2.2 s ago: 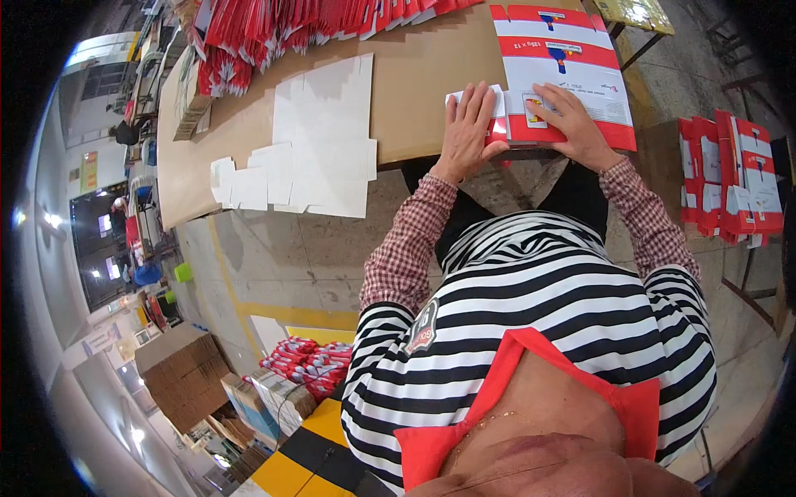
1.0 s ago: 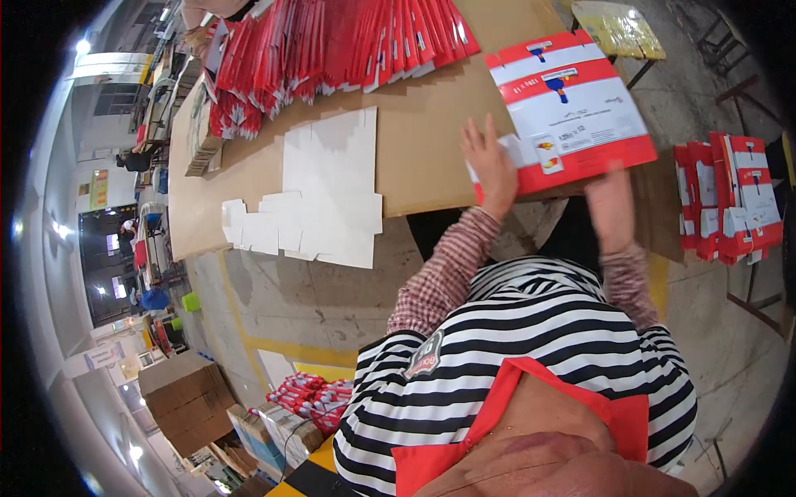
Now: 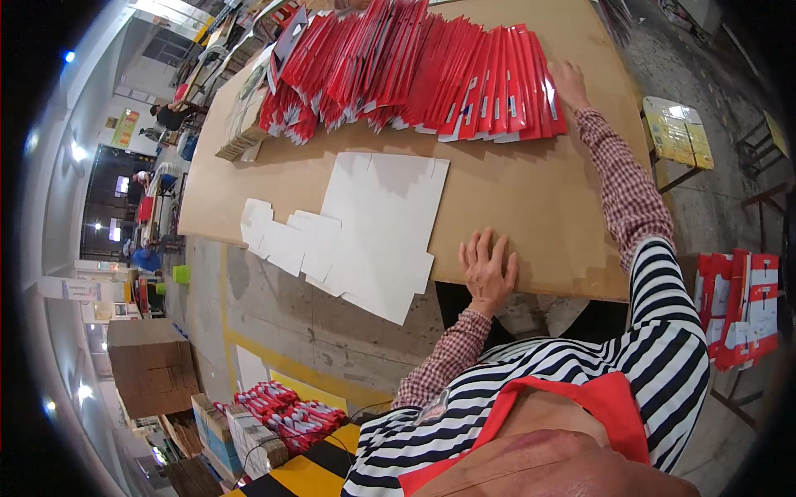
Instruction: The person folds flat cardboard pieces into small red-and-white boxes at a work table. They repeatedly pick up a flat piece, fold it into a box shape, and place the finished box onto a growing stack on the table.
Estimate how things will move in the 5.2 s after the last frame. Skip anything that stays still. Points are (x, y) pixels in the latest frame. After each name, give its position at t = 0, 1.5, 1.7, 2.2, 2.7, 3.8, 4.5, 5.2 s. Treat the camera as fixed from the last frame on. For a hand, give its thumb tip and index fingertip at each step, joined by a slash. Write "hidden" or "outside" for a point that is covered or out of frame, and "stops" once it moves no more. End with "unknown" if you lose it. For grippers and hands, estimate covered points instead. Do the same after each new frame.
red-and-white cardboard box blank: (371, 234) (413, 270) (530, 276) (593, 226) (605, 242) (657, 282) (591, 242) (587, 245)
left hand: (513, 256)/(504, 237) (468, 297)/(464, 293) (554, 337)/(575, 304) (569, 261)/(572, 244) (561, 286)/(570, 264) (597, 340)/(626, 283) (511, 243)/(497, 232) (456, 287)/(422, 272)
right hand: (542, 64)/(547, 53) (560, 274)/(557, 244) (611, 286)/(602, 281) (649, 250)/(661, 223) (602, 270)/(607, 232) (674, 284)/(680, 269) (596, 267)/(601, 236) (536, 300)/(524, 275)

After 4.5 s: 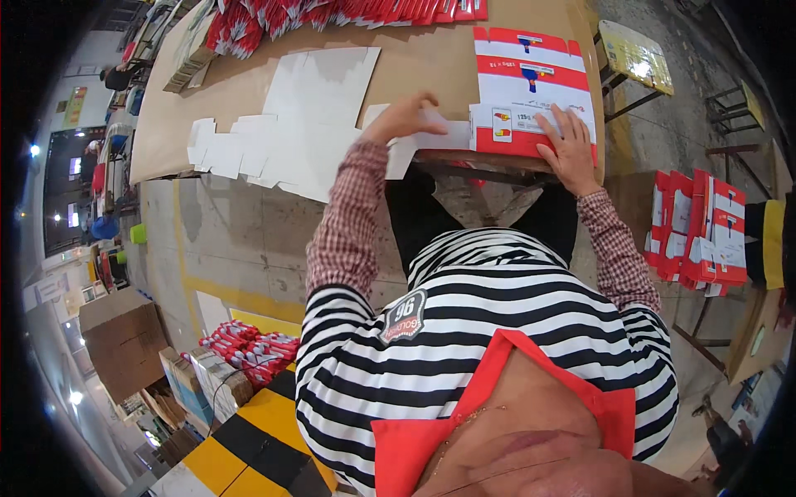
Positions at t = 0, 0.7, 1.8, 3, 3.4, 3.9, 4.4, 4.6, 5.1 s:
red-and-white cardboard box blank: (525, 99) (524, 109) (542, 109) (545, 55) (530, 26) outside outside outside hidden
red-and-white cardboard box blank: (308, 124) (308, 124) (308, 124) (308, 124) (308, 124) (308, 124) (316, 113) (440, 125) (545, 110)
left hand: (446, 118)/(432, 110) (393, 166)/(357, 151) (494, 159)/(482, 111) (495, 99)/(474, 76) (447, 132)/(428, 105) (386, 152)/(377, 139) (329, 158)/(329, 150) (491, 204)/(489, 190) (499, 154)/(504, 145)
right hand: (539, 146)/(542, 114) (477, 175)/(462, 151) (500, 167)/(501, 129) (533, 131)/(547, 114) (593, 68)/(589, 47) (501, 20)/(504, 18) (527, 68)/(525, 42) (515, 166)/(494, 145) (601, 177)/(606, 156)

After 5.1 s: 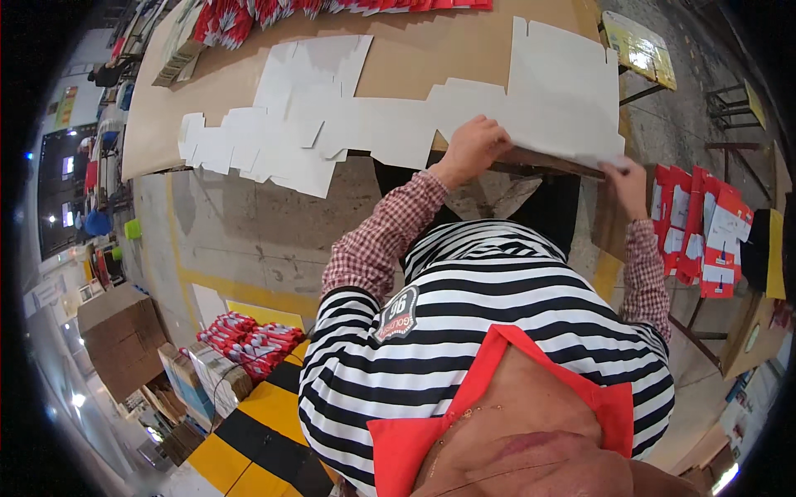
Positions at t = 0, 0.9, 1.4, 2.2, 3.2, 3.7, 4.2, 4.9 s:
red-and-white cardboard box blank: (547, 102) (550, 105) (576, 116) (525, 86) (539, 106) (545, 105) (543, 105) (566, 92)
left hand: (499, 147)/(504, 138) (510, 177)/(518, 137) (544, 226)/(565, 164) (423, 127)/(414, 113) (488, 172)/(479, 110) (493, 156)/(481, 104) (495, 124)/(488, 93) (497, 95)/(490, 69)
right hand: (602, 171)/(608, 150) (540, 158)/(538, 128) (579, 137)/(596, 107) (512, 138)/(505, 118) (504, 175)/(486, 142) (509, 167)/(504, 126) (507, 163)/(505, 130) (631, 155)/(642, 151)

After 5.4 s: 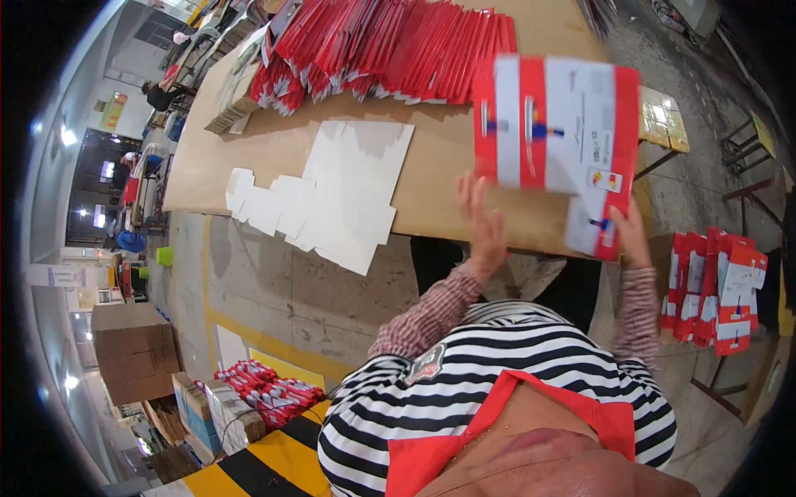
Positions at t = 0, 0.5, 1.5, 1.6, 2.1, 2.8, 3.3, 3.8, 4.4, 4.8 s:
red-and-white cardboard box blank: (562, 137) (516, 63) (492, 76) hidden hidden hidden hidden hidden hidden hidden
red-and-white cardboard box blank: (346, 196) (346, 196) (501, 208) (535, 197) (562, 191) (569, 189) (571, 187) (573, 186) (554, 183) (553, 183)
left hand: (503, 206)/(485, 177) (486, 211)/(472, 186) (518, 307)/(539, 256) (510, 296)/(533, 246) (523, 252)/(534, 231) (520, 255)/(530, 219) (539, 263)/(552, 224) (558, 302)/(572, 249) (471, 216)/(464, 206) (447, 259)/(457, 239)
right hand: (606, 207)/(611, 184) (530, 62)/(532, 50) (576, 255)/(571, 238) (608, 256)/(605, 239) (602, 265)/(601, 233) (594, 224)/(596, 195) (609, 225)/(625, 199) (582, 234)/(587, 196) (552, 236)/(555, 205) (496, 251)/(488, 224)

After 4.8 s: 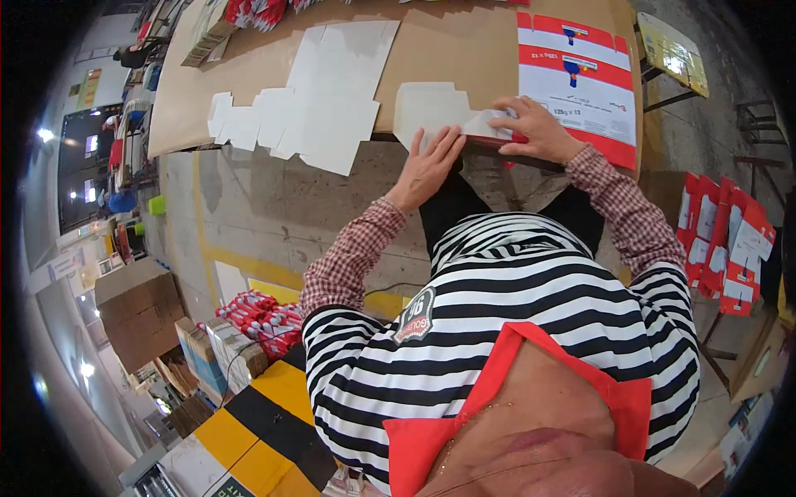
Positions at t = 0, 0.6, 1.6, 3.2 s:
red-and-white cardboard box blank: (566, 89) (569, 99) (587, 95) outside
left hand: (447, 160)/(459, 138) (465, 125)/(443, 111) (528, 148)/(518, 94) (447, 121)/(434, 104)
right hand: (503, 152)/(494, 122) (510, 161)/(500, 133) (532, 157)/(544, 110) outside

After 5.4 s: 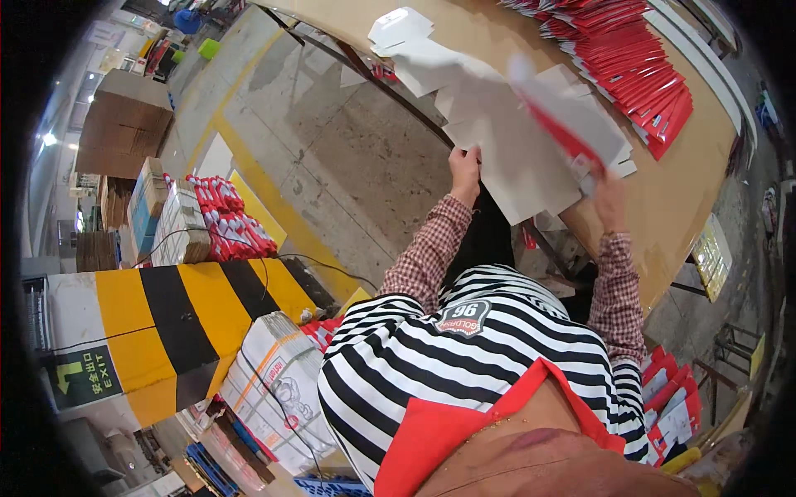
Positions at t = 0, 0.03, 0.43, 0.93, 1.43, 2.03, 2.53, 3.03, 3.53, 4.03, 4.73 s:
red-and-white cardboard box blank: (566, 118) (576, 110) (624, 198) (651, 264) (659, 256) (655, 269) (668, 307) (663, 262) (642, 234) (639, 252) (645, 262)
white flat cardboard box blank: (510, 155) (514, 151) (487, 137) (539, 159) stops
left hand: (478, 144)/(478, 141) (477, 142)/(477, 139) (448, 130)/(448, 130) (583, 259)/(615, 259) (617, 253)/(629, 246) (592, 256)/(608, 242) (583, 335)/(631, 313) (579, 231)/(575, 217) (552, 217)/(569, 203) (548, 189)/(539, 149) (588, 271)/(618, 233)
right hand: (594, 165)/(591, 153) (604, 155)/(599, 143) (651, 260)/(649, 240) (639, 331)/(649, 317) (655, 302)/(672, 297) (618, 295)/(628, 276) (653, 333)/(659, 328) (643, 278)/(680, 268) (592, 239)/(603, 216) (578, 269)/(590, 240) (586, 282)/(596, 248)

